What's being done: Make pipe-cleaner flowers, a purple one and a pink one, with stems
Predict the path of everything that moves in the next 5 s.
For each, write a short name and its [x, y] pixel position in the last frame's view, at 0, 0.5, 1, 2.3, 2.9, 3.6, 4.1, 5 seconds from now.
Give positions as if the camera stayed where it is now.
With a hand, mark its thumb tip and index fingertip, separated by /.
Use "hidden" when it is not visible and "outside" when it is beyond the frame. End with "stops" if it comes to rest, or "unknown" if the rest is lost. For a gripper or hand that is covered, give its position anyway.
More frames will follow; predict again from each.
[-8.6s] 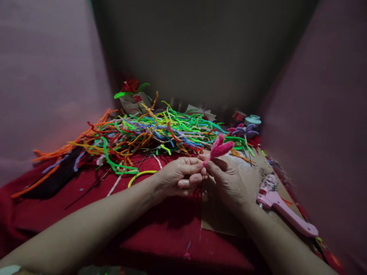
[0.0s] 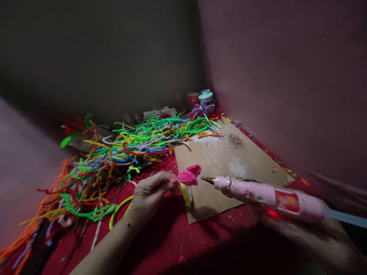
pink pipe-cleaner flower: [189, 176] [187, 175] [185, 173] [193, 173] [191, 186] [190, 190] [189, 192] [197, 194]
pink hot glue gun: [272, 199] [269, 201] hidden [249, 164] stops
roll of clear yellowish tape: [186, 194] [183, 192] [179, 191] [178, 200] [175, 213] [177, 221] [179, 228] [182, 235]
left hand: [174, 184]/[177, 186] [173, 183]/[175, 184] [171, 183]/[172, 182] [168, 191]/[173, 187] [170, 194]/[171, 183] [176, 194]/[186, 186] [179, 198]/[189, 189] [192, 199]/[191, 209]

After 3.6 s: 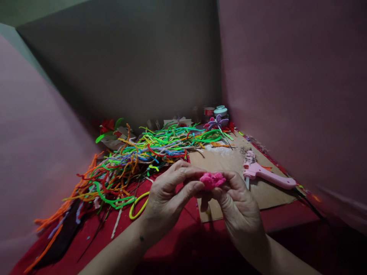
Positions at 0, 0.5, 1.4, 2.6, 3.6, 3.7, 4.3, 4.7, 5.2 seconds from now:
pink pipe-cleaner flower: [212, 180] [212, 182] [218, 183] [179, 156] [183, 160] [183, 160] [182, 157] stops
roll of clear yellowish tape: [202, 202] [205, 206] [207, 211] [168, 184] [173, 186] [174, 184] [173, 182] [175, 186] [179, 185]
left hand: [201, 183]/[209, 178] [204, 185]/[213, 179] [215, 186]/[213, 194] [179, 158]/[179, 166] [180, 160]/[180, 171] [180, 160]/[181, 171] [181, 158]/[181, 165] [181, 159]/[180, 165] [178, 151]/[174, 154]
right hand: [213, 186]/[213, 178] [218, 187]/[216, 180] [218, 193]/[221, 182] [181, 159]/[186, 154] [187, 162]/[189, 157] [187, 163]/[189, 157] [184, 157]/[187, 150] [185, 159]/[187, 157] [188, 151]/[191, 149]

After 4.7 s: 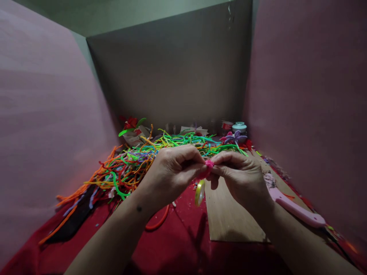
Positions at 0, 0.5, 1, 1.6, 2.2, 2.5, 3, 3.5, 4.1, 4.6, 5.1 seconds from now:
pink pipe-cleaner flower: [208, 166] [208, 163] [211, 161] [209, 162] [211, 160] [212, 158] [208, 153] [210, 155] [212, 158] stops
roll of clear yellowish tape: [200, 192] [204, 192] [207, 189] [205, 187] [206, 181] [198, 180] [200, 182] [203, 181] [214, 187] [212, 192] [210, 189]
left hand: [209, 167]/[207, 173] [209, 159]/[202, 161] [214, 160]/[210, 164] [212, 163]/[209, 167] [213, 158]/[206, 160] [213, 165]/[210, 161] [211, 163]/[203, 147] [208, 165]/[206, 151] [208, 156]/[210, 157] [211, 158]/[212, 160] [211, 159]/[215, 163]
right hand: [211, 168]/[214, 166] [216, 160]/[218, 159] [216, 160]/[219, 159] [214, 162]/[216, 161] [216, 164]/[224, 153] [223, 163]/[224, 149] [236, 156]/[233, 146] [227, 161]/[229, 148] [218, 157]/[218, 155] [214, 161]/[217, 160] [214, 162]/[217, 162]

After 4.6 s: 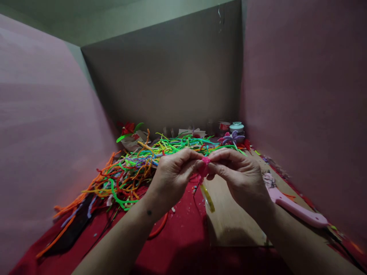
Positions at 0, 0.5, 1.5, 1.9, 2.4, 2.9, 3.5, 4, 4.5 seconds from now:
pink pipe-cleaner flower: [205, 164] [205, 164] [202, 159] [204, 158] [205, 157] [204, 157] [207, 160] [205, 164] [207, 163]
roll of clear yellowish tape: [207, 197] [204, 194] [203, 181] [203, 176] hidden hidden hidden [202, 181] [209, 181]
left hand: [205, 162]/[207, 164] [205, 163]/[209, 167] [202, 171]/[209, 169] [203, 168]/[205, 169] [205, 169]/[209, 168] stops
right hand: [208, 165]/[211, 164] [208, 166]/[210, 167] [212, 168]/[209, 169] [212, 168]/[210, 170] [213, 168]/[211, 168] [214, 167]/[211, 165] [215, 172]/[213, 165] [213, 168]/[210, 167] [214, 168]/[216, 164]

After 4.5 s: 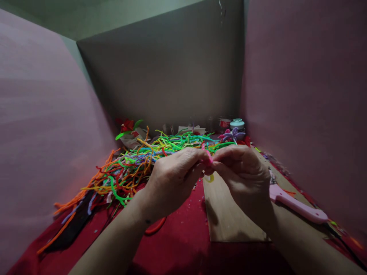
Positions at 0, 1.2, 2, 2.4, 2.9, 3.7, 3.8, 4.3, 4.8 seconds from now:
roll of clear yellowish tape: [209, 177] [204, 178] [207, 176] [209, 177] [202, 182] [195, 182] [196, 180] [198, 178] [193, 184]
left hand: [206, 166]/[211, 164] [201, 170]/[202, 151] [201, 169]/[202, 154] [201, 168]/[203, 154] [200, 168]/[205, 154] [193, 159]/[192, 150] [189, 150]/[185, 152] [202, 161]/[209, 148] [207, 157]/[209, 166]
right hand: [215, 164]/[217, 160] [213, 166]/[211, 165] [212, 167]/[212, 166] [212, 166]/[211, 166] [211, 167]/[210, 166] [212, 162]/[215, 161] [213, 160]/[217, 160] [219, 156]/[221, 155] [216, 158]/[219, 156]

